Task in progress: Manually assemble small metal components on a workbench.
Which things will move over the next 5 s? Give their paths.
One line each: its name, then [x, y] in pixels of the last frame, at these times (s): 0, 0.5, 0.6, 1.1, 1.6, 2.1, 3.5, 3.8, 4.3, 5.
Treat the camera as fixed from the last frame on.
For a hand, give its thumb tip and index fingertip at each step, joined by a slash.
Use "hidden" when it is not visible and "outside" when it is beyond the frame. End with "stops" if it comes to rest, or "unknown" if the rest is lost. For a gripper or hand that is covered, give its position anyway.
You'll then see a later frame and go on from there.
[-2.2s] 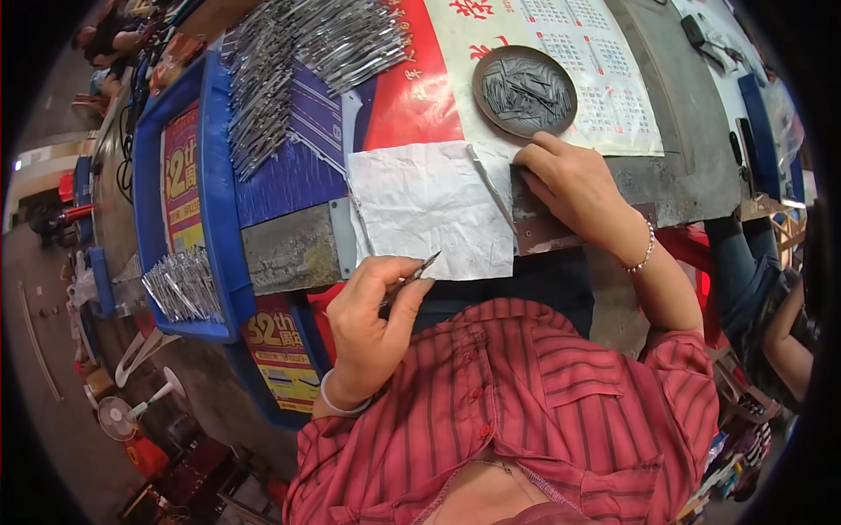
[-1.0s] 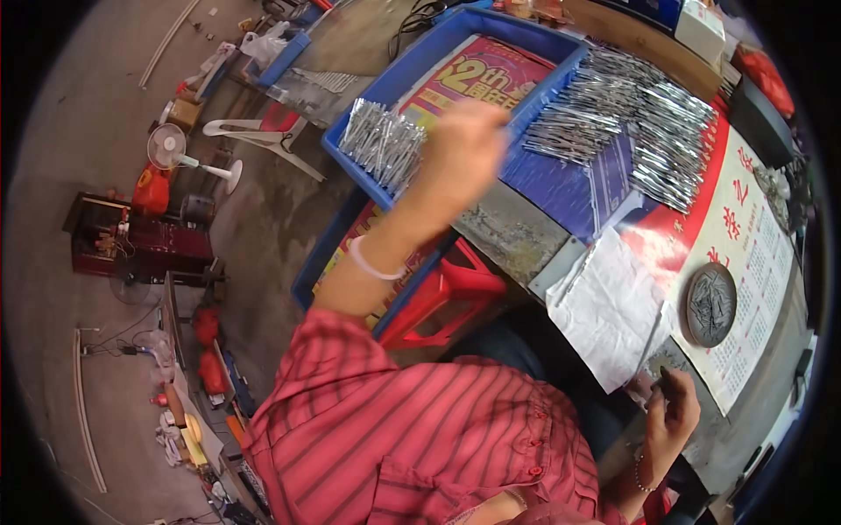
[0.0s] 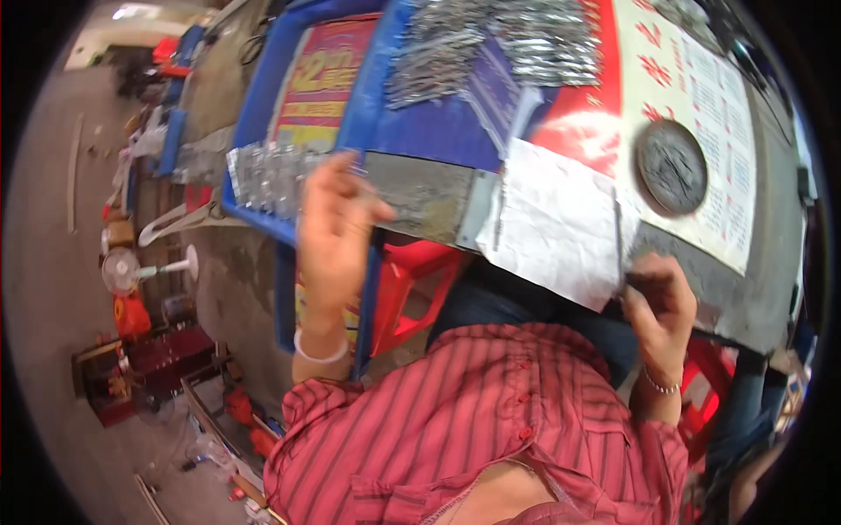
slim silver metal tool: [357, 192] [591, 297] [590, 296] [582, 297] [582, 297] [581, 297] [581, 306] [580, 304] [579, 289] [548, 55]
left hand: [368, 196]/[353, 157] [570, 307]/[589, 286] [568, 306]/[584, 287] [559, 298]/[570, 286] [562, 301]/[573, 287] [558, 300]/[570, 286] [544, 309]/[566, 294] [545, 307]/[570, 290] [543, 298]/[569, 279] [551, 69]/[547, 69]
right hand: [629, 293]/[636, 279] [627, 300]/[630, 282] [629, 299]/[635, 280] [611, 306]/[622, 284] [607, 303]/[618, 280] [607, 308]/[622, 286] [602, 308]/[603, 303] [603, 304]/[605, 305] [600, 286]/[601, 288] [643, 279]/[646, 272]

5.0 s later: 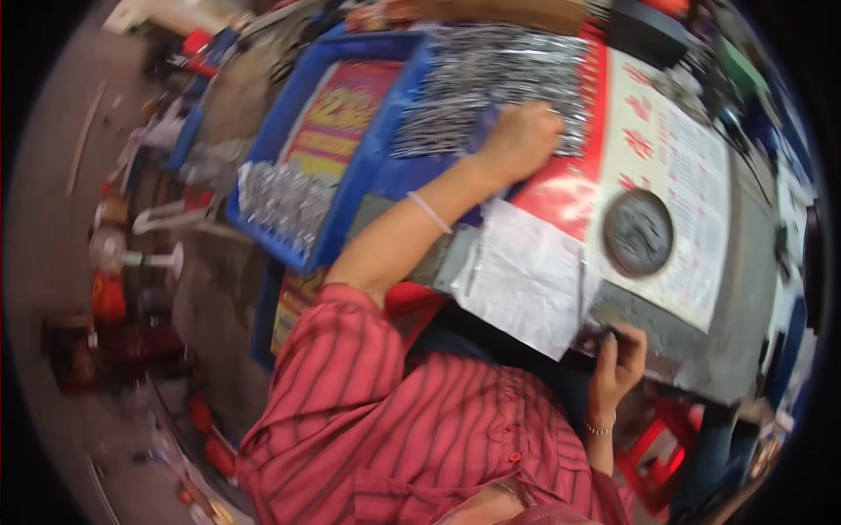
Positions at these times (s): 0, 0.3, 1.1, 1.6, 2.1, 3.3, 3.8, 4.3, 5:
slim silver metal tool: hidden hidden [245, 182] [521, 300] [544, 310] [546, 339] [550, 336] [551, 324] [558, 320]
left hand: [557, 141]/[553, 141] [341, 158]/[340, 144] [253, 199]/[240, 180] [511, 315]/[537, 282] [532, 323]/[554, 308] [536, 343]/[540, 329] [528, 343]/[538, 329] [527, 334]/[538, 319] [532, 330]/[547, 313]
right hand: [610, 335]/[614, 329] [617, 336]/[619, 333] [658, 249]/[662, 234] [657, 241]/[665, 235] [661, 244]/[660, 228] [564, 338]/[570, 336] [570, 334]/[567, 333] [570, 320]/[563, 321] [577, 316]/[570, 320]

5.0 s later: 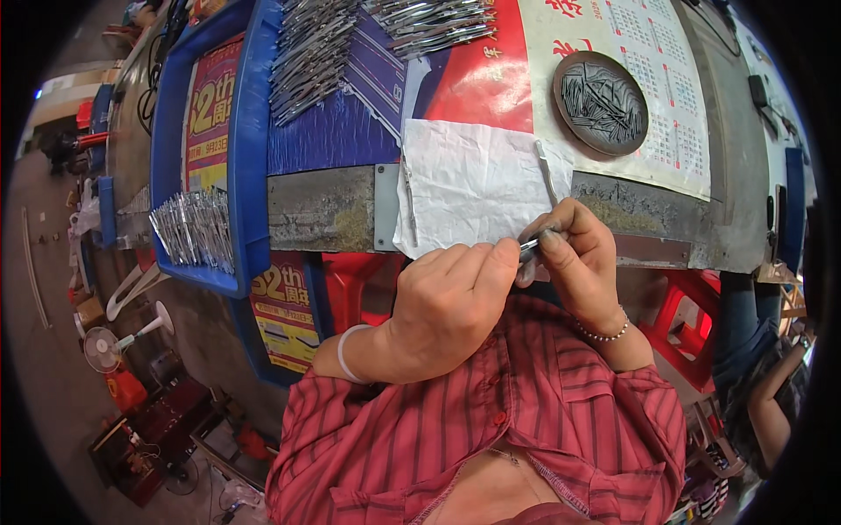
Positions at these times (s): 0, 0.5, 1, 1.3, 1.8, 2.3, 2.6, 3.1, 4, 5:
slim silver metal tool: [526, 245] [460, 22] hidden hidden hidden hidden hidden hidden hidden hidden
slim silver metal tool: hidden hidden hidden hidden [176, 224] [408, 248] [522, 254] [528, 256] [528, 280] [527, 274]
left hand: [498, 267]/[508, 244] [448, 29]/[448, 21] [244, 148]/[238, 133] [205, 230]/[196, 225] [183, 234]/[172, 222] [409, 267]/[406, 211] [509, 268]/[531, 241] [513, 267]/[525, 249] [516, 294]/[520, 276] [498, 294]/[510, 266]
right hand: [549, 233]/[541, 238] [605, 221]/[605, 215] [608, 226]/[605, 223] [613, 220]/[611, 219] [622, 121]/[625, 105] [606, 96]/[607, 84] [630, 114]/[627, 104] [580, 219]/[573, 219] [562, 259]/[561, 252] [549, 263]/[546, 259]

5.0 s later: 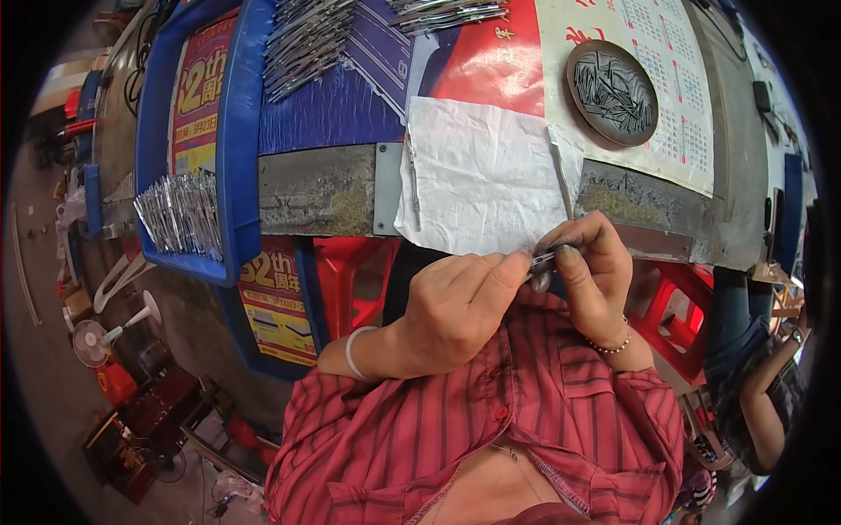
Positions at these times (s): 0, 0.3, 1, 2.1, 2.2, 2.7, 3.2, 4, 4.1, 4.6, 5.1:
slim silver metal tool: hidden hidden hidden hidden hidden [140, 225] [389, 232] [548, 244] [550, 249] stops
left hand: [506, 281]/[521, 252] [508, 281]/[520, 249] [442, 20]/[443, 6] [185, 221]/[175, 215] [180, 225]/[171, 223] [154, 245]/[135, 228] [409, 250]/[424, 242] [532, 260]/[542, 235] [532, 264]/[540, 240] [527, 267]/[536, 248] [524, 265]/[532, 245]
right hand: [562, 250]/[557, 246] [561, 248]/[556, 245] [616, 216]/[617, 209] [606, 219]/[608, 212] [606, 216]/[608, 210] [627, 102]/[628, 79] [627, 95]/[635, 86] [603, 223]/[598, 218] [593, 225]/[588, 220] [588, 227]/[581, 223] [568, 246]/[567, 239]

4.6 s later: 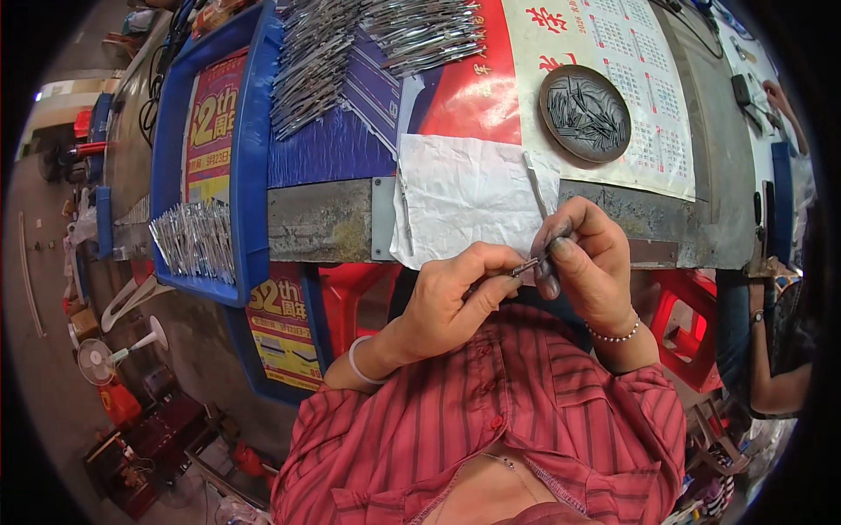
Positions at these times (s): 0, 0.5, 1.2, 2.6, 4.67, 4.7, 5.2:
slim silver metal tool: [522, 268] [522, 266] [524, 255] outside hidden hidden hidden
slim silver metal tool: hidden hidden hidden hidden [339, 255] [377, 254] [498, 234]
left hand: [508, 282]/[515, 264] [505, 280]/[510, 261] [496, 275]/[503, 253] outside [332, 264]/[307, 228] [385, 268]/[364, 225] [505, 258]/[517, 223]
right hand: [557, 240]/[552, 237] [543, 259]/[542, 254] [545, 244]/[539, 244] [608, 239]/[613, 231] [594, 118]/[599, 105] [593, 118]/[597, 105] [603, 140]/[615, 136]

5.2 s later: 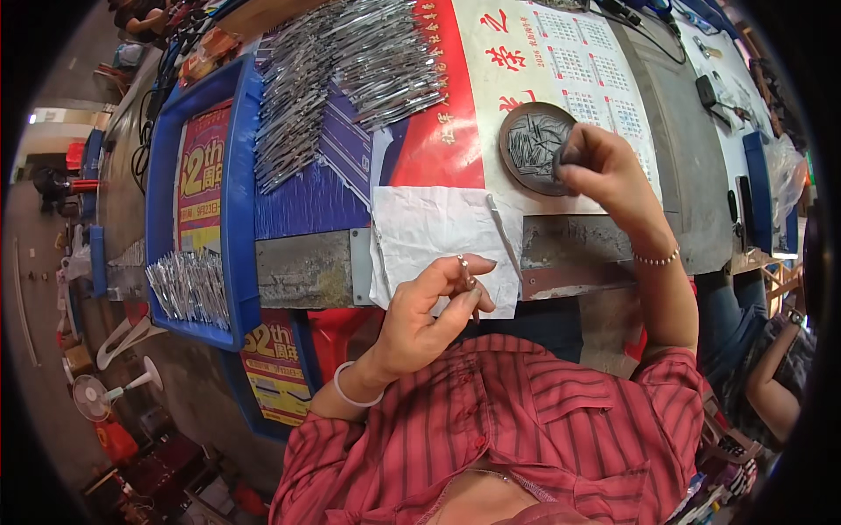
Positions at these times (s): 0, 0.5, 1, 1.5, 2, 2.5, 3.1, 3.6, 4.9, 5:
slim silver metal tool: [467, 274] [490, 290] [486, 293] [489, 306] [493, 316] [494, 308] [493, 291] [358, 2] hidden hidden
left hand: [474, 296]/[484, 263] [481, 301]/[488, 281] [475, 306]/[481, 293] [477, 317]/[479, 303] [481, 330]/[481, 313] [475, 324]/[477, 309] [472, 311]/[474, 294] [360, 6]/outside unknown
right hand: [563, 173]/[575, 167] [527, 260]/[523, 253] [512, 270]/[512, 270] [513, 286]/[516, 285] [512, 307]/[513, 305] [511, 297]/[510, 295] [509, 280]/[506, 283] [559, 258]/[562, 250] [580, 199]/[580, 199] [571, 176]/[573, 163]

